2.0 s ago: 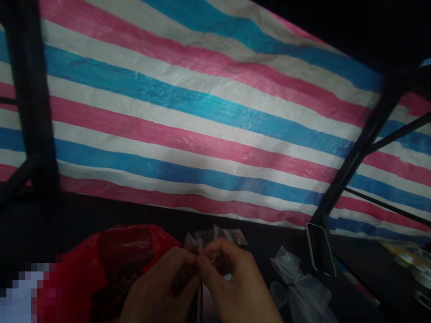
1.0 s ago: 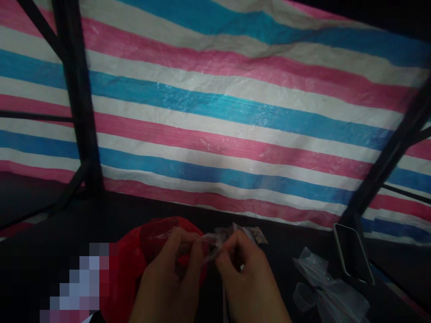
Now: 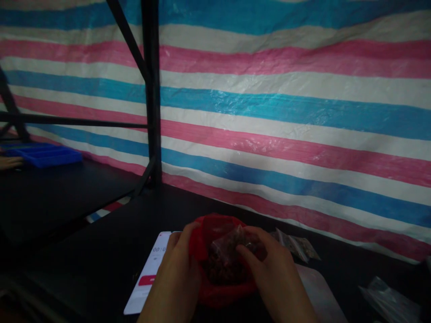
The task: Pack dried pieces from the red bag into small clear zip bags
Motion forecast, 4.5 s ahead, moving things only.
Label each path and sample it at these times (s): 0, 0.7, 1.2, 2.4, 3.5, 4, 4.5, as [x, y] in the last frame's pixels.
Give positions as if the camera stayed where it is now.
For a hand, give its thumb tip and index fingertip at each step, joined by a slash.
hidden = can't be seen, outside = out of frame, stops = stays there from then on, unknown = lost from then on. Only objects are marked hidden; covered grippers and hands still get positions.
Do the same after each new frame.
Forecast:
small clear zip bag: [232, 242] [231, 240] [227, 243] [230, 242] [338, 233] [384, 287] hidden
left hand: [191, 254]/[203, 226] [192, 243]/[202, 227] [196, 246]/[218, 243] [220, 266]/[224, 234] [215, 232]/[210, 213] unknown
right hand: [241, 245]/[235, 230] [240, 240]/[234, 229] [239, 244]/[232, 224] [237, 240]/[232, 229] [364, 235]/[355, 229] [391, 274]/[376, 262] unknown

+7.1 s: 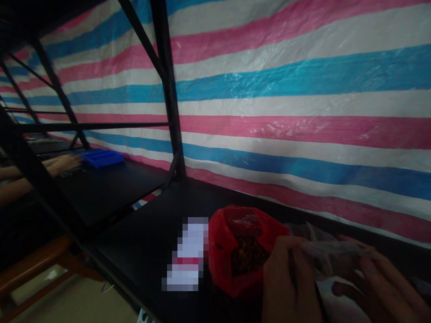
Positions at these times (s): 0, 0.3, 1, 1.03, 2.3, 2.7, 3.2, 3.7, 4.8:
small clear zip bag: [335, 257] [310, 243] [254, 226] [254, 227] outside outside outside hidden hidden
small clear zip bag: [327, 236] [327, 236] [327, 236] [327, 236] [327, 236] [327, 236] [327, 236] [319, 228] [312, 273]
left hand: [293, 248]/[303, 252] [259, 235]/[273, 232] [213, 249]/[217, 217] [214, 248]/[217, 217] [235, 248]/[239, 246] [262, 260]/[274, 267] [278, 273]/[292, 279] unknown

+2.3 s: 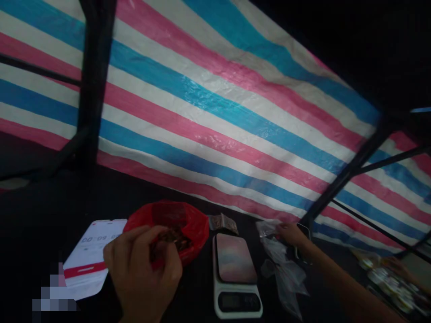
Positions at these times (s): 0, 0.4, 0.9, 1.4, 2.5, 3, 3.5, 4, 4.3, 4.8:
small clear zip bag: [268, 229] [269, 242] [269, 235] hidden hidden hidden hidden hidden hidden hidden
small clear zip bag: [228, 223] [228, 223] [228, 223] [228, 217] [222, 238] [215, 235] [230, 228] [226, 217] [186, 213] [180, 213]
red plastic bag of dried pieces: [166, 231] [166, 231] [166, 231] [166, 231] [166, 231] [166, 231] [166, 231] [166, 231] [166, 231] [166, 245]
left hand: [163, 236]/[167, 233] [184, 241]/[192, 243] [194, 249]/[202, 249] unknown
right hand: [269, 223]/[271, 221] [265, 243]/[265, 237] [258, 232]/[258, 226] [224, 222]/[224, 215] [214, 246]/[212, 236] [208, 249]/[207, 249] [222, 238]/[222, 252] [234, 219]/[225, 224] [196, 211]/[190, 210] [184, 213]/[188, 197]

